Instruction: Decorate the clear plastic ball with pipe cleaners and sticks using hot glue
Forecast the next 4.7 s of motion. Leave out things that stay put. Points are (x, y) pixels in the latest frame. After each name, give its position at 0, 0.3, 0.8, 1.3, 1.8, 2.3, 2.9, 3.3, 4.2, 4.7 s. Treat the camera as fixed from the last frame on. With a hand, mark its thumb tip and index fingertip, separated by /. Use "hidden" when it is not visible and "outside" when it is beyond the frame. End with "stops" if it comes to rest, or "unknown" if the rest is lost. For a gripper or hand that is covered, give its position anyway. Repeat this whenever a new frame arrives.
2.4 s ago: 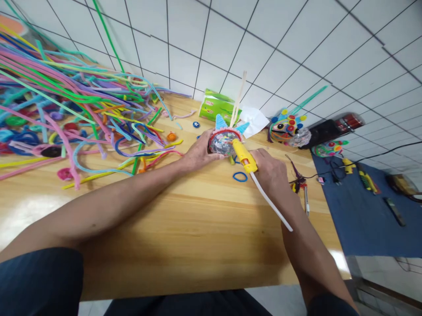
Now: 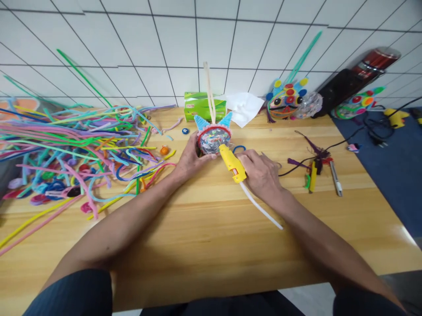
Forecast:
yellow hot glue gun: (232, 163) (228, 165) (227, 166) (227, 166) (226, 164) (227, 164) (227, 165) (228, 163) (236, 157) (243, 155)
right hand: (241, 164)/(234, 161) (235, 163)/(232, 164) (237, 162)/(231, 163) (234, 163)/(231, 163) (231, 163)/(231, 163) (231, 166)/(231, 165) (231, 165)/(231, 164) (235, 166)/(233, 166) (236, 164)/(237, 164) (235, 162)/(239, 161)

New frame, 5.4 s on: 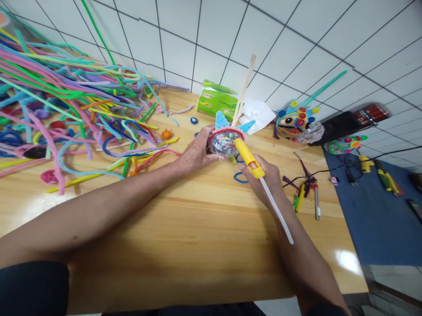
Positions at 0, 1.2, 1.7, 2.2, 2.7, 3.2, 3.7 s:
yellow hot glue gun: (249, 159) (250, 159) (250, 162) (244, 171) stops
right hand: (238, 163)/(242, 167) (241, 164)/(242, 167) (239, 168)/(242, 169) (242, 176)/(241, 178) (242, 175)/(240, 175) stops

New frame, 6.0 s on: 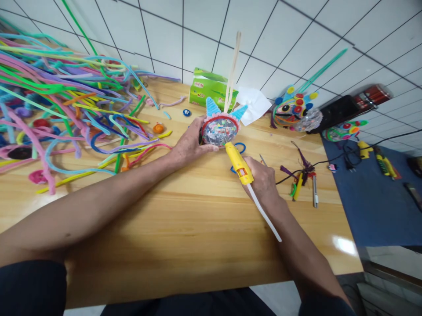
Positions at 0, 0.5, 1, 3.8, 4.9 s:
yellow hot glue gun: (239, 164) (238, 165) (238, 166) (282, 135) (279, 136)
right hand: (239, 166)/(235, 166) (240, 166)/(235, 168) (238, 167)/(235, 169) (275, 144)/(275, 144) (256, 169)/(254, 163)

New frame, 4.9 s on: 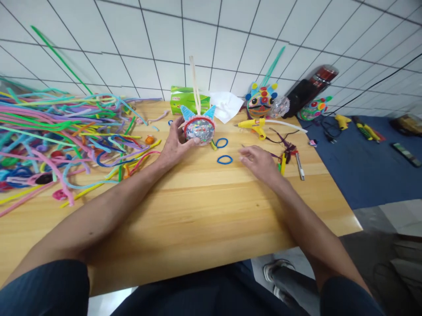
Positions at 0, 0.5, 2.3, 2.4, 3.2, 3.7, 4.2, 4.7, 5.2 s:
blue pipe cleaner ring: (225, 160) (224, 162) (203, 139) (201, 137) (194, 134) stops
left hand: (200, 142)/(186, 117) (206, 155)/(198, 159) (202, 147)/(195, 122) (203, 147)/(194, 121) (189, 138)/(192, 121) (191, 137)/(192, 124) stops
right hand: (240, 157)/(238, 153) (229, 157)/(228, 160) (210, 138)/(212, 141) (208, 137)/(210, 140) (201, 133)/(202, 134) (202, 132)/(206, 132) (203, 134)/(209, 127) stops

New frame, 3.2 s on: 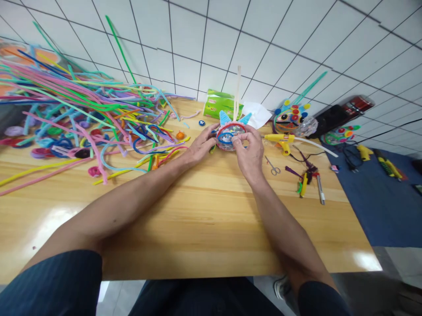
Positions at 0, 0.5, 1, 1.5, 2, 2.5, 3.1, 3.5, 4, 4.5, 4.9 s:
right hand: (233, 138)/(234, 139) (234, 137)/(238, 138) stops

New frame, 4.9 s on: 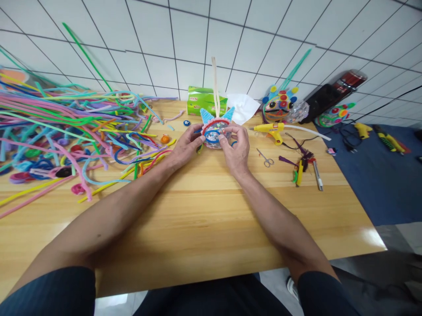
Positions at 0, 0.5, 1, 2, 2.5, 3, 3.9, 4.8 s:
yellow hot glue gun: (272, 129) (272, 129) (272, 129) (272, 129) (272, 129) (271, 128) (256, 128) (252, 128)
right hand: (220, 136)/(224, 131) (217, 138)/(224, 131) (218, 140)/(226, 131) (218, 139)/(226, 129) (265, 141)/(274, 137) (268, 133)/(272, 129) (253, 137)/(255, 130) (252, 138)/(252, 129)

